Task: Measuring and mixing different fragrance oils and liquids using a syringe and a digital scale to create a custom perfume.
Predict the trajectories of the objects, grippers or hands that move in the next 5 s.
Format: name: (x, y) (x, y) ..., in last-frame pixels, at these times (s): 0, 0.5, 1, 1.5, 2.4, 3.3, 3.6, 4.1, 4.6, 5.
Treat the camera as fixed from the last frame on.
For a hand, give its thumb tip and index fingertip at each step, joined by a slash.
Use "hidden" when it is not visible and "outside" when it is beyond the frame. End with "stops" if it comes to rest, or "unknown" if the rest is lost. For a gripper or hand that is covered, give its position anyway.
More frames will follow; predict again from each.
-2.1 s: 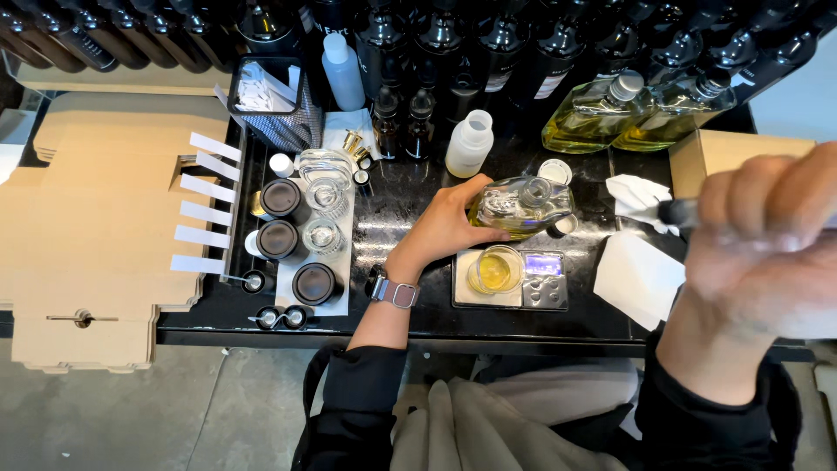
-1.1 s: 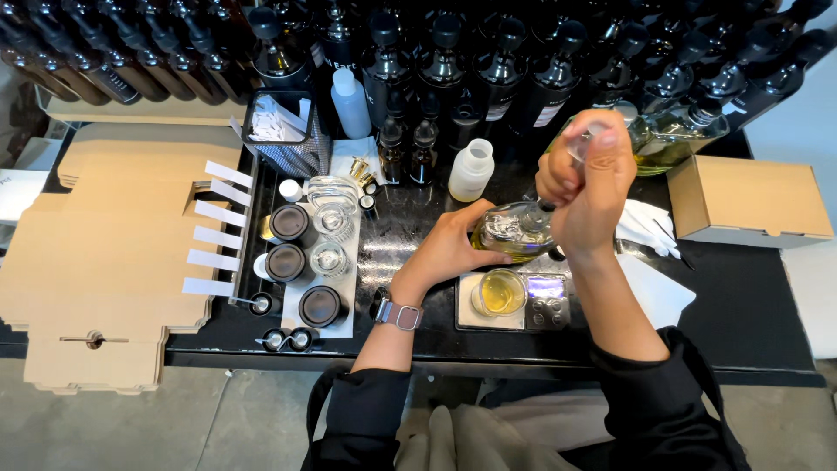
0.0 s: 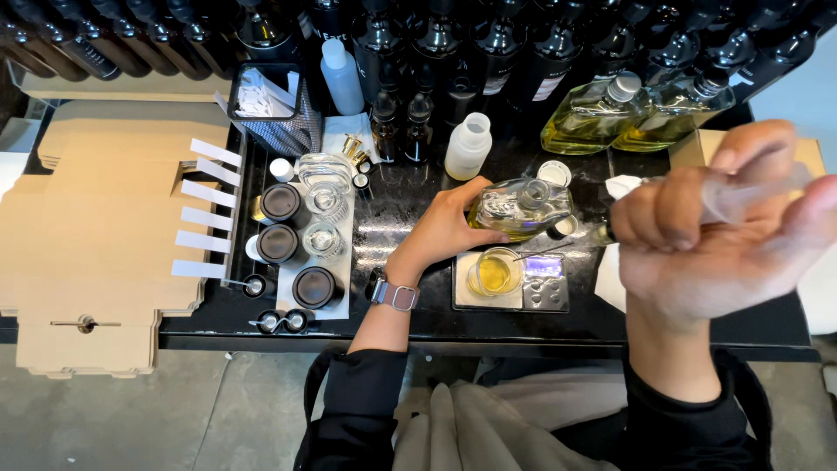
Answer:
clear syringe with needle: (657, 220) (587, 215) (588, 224) (729, 173) (565, 148) (718, 174) (646, 220) (590, 217) (595, 224) (678, 312)
right hand: (832, 198)/(730, 181) (688, 181)/(627, 182) (660, 187)/(627, 186) outside/(830, 195) (614, 105)/(577, 104) outside/(788, 196) (818, 196)/(716, 192) (688, 177)/(631, 182) (680, 187)/(638, 187) (723, 358)/(722, 336)

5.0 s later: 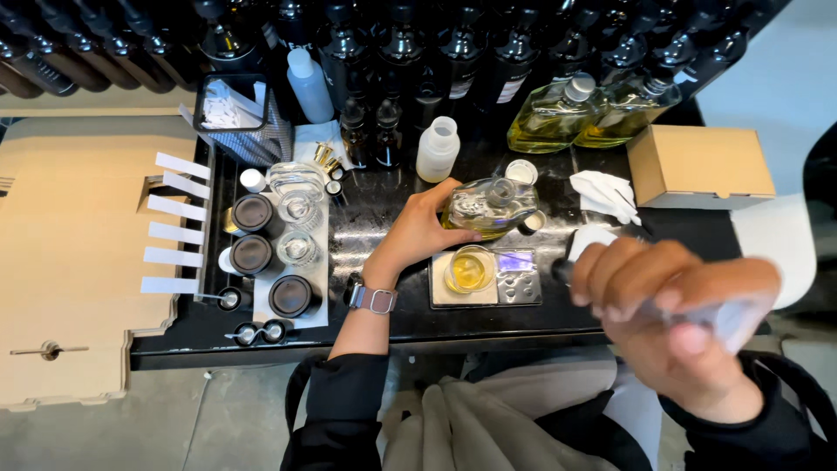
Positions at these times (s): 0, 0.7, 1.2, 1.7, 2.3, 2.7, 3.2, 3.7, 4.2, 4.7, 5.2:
clear syringe with needle: (621, 290) (676, 284) (625, 270) (590, 283) stops
silver screw cap: (532, 222) (532, 222) (532, 222) (534, 209) (502, 184) stops
right hand: (663, 329)/(661, 310) (599, 335)/(596, 336) (590, 320)/(578, 311) (532, 229)/(530, 208) (491, 197)/(495, 167) (480, 200)/(514, 179) (493, 201)/(482, 176) (484, 207)/(491, 171) (473, 202)/(515, 183) (497, 187)/(496, 172) (495, 193)/(505, 162)

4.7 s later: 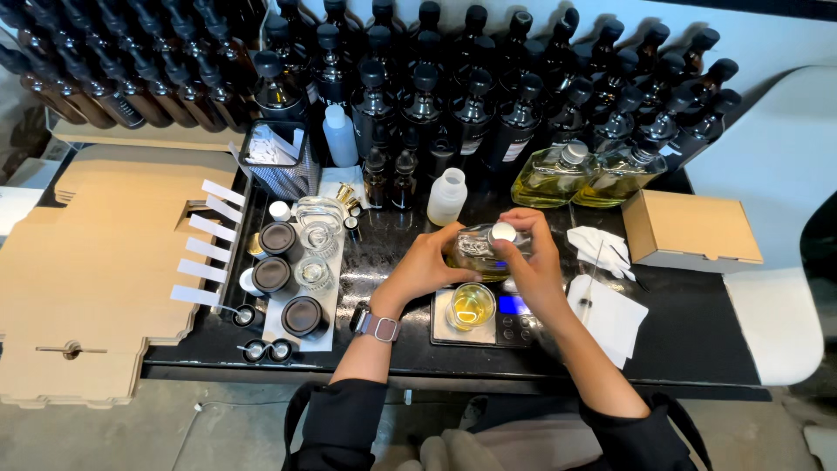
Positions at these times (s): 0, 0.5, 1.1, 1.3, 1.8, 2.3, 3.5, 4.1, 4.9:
clear syringe with needle: (585, 314) (585, 314) (585, 314) (585, 314) (585, 314) (585, 314) (585, 314) (599, 314) (690, 282)
flat glass bottle of yellow oil: (487, 251) (486, 252) (482, 256) (485, 249) (502, 173) (489, 179) stops
silver screw cap: (502, 233) (501, 232) (502, 237) (509, 227) (531, 134) (505, 150) stops
small open white plastic bottle: (446, 196) (446, 196) (446, 196) (446, 196) (446, 196) (446, 196) (459, 233) (477, 255) (481, 253)
left hand: (483, 282)/(475, 246) (482, 282)/(475, 244) (483, 283)/(477, 243) (486, 282)/(478, 229) (451, 227)/(440, 211) (444, 219)/(429, 208) (470, 253)/(453, 212) (487, 278)/(484, 235) (487, 276)/(488, 234)
right hand: (501, 236)/(500, 223) (499, 240)/(510, 215) (485, 249)/(506, 226) (495, 243)/(505, 222) (513, 153)/(524, 132) (492, 160)/(508, 147) (514, 248)/(497, 213) (586, 365)/(569, 360) (698, 283)/(689, 272)

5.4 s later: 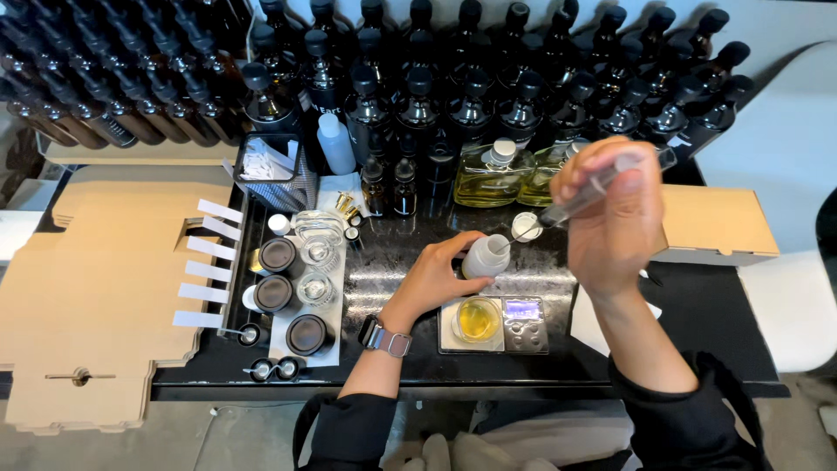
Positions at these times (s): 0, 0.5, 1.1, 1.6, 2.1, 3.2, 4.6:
clear syringe with needle: (586, 191) (513, 190) (514, 202) (513, 206) (507, 204) (524, 199) (557, 261)
right hand: (625, 172)/(592, 172) (535, 164)/(507, 168) (545, 169)/(506, 188) (547, 169)/(510, 194) (545, 165)/(498, 183) (574, 161)/(535, 138) (645, 207)/(581, 252)

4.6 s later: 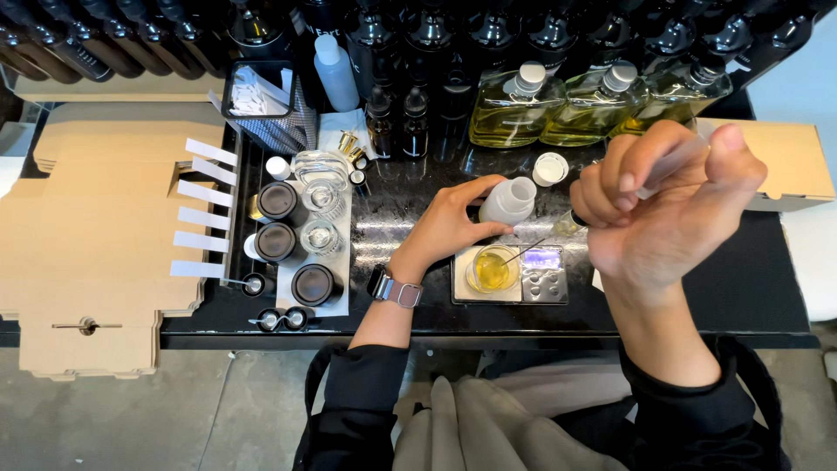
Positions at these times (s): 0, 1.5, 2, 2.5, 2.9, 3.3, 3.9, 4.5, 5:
clear syringe with needle: (617, 199) (612, 195) (603, 194) (603, 197) (599, 197) (596, 197) (702, 151) (648, 131) (650, 176)
small open white plastic bottle: (507, 203) (507, 203) (508, 203) (508, 203) (507, 202) (507, 203) (506, 203) (505, 203) (491, 185)
left hand: (511, 233)/(511, 182) (512, 233)/(509, 182) (512, 234)/(509, 183) (512, 234)/(509, 184) (512, 234)/(510, 182) (511, 234)/(507, 183) (511, 233)/(508, 183) (510, 235)/(506, 182) (501, 215)/(492, 165)
right hand: (729, 130)/(632, 192) (704, 129)/(627, 187) (690, 134)/(617, 192) (684, 137)/(616, 193) (682, 136)/(611, 193) (676, 142)/(609, 199) outside/(773, 129) (738, 65)/(721, 69) (703, 193)/(678, 182)

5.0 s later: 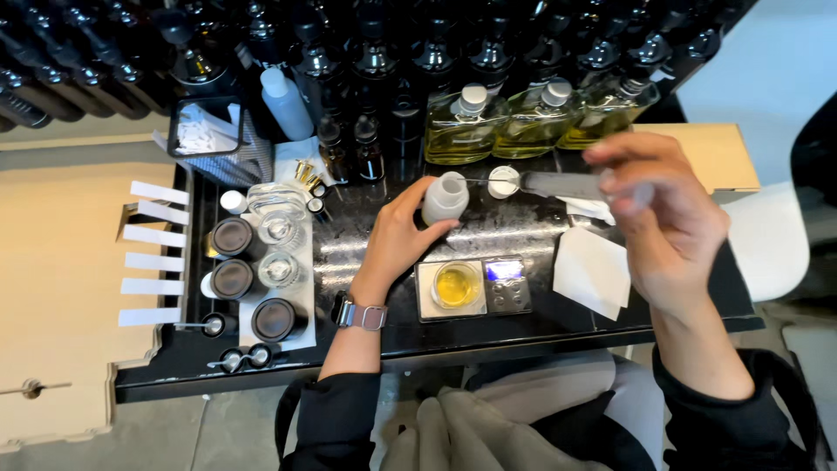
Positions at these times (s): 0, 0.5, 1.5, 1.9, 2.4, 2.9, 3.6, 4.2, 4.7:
clear syringe with needle: (575, 186) (594, 269) (587, 270) stops
small open white plastic bottle: (445, 200) (419, 180) stops
flat white tissue: (591, 271) (591, 271) (591, 271) (591, 271) (580, 259) (631, 271) (662, 253) (649, 276) (640, 297)
thin black stirring tool: (617, 206) (617, 206) (623, 213) (655, 272) (616, 290) (629, 293) (607, 269) (609, 253) (609, 253)
left hand: (458, 228)/(445, 181) (442, 199)/(408, 160) (488, 305)/(490, 284) (631, 313)/(627, 289) (616, 300)/(612, 304) (621, 303)/(603, 304) (627, 310)/(614, 321) (647, 271)/(642, 250) (642, 293)/(643, 287)
right hand: (624, 198)/(602, 189) (603, 307)/(591, 311) (634, 228)/(629, 229) (657, 279)/(662, 282) (605, 292)/(600, 265) (667, 288)/(665, 263) (683, 255)/(680, 247) (652, 267)/(646, 266) (655, 288)/(651, 280)

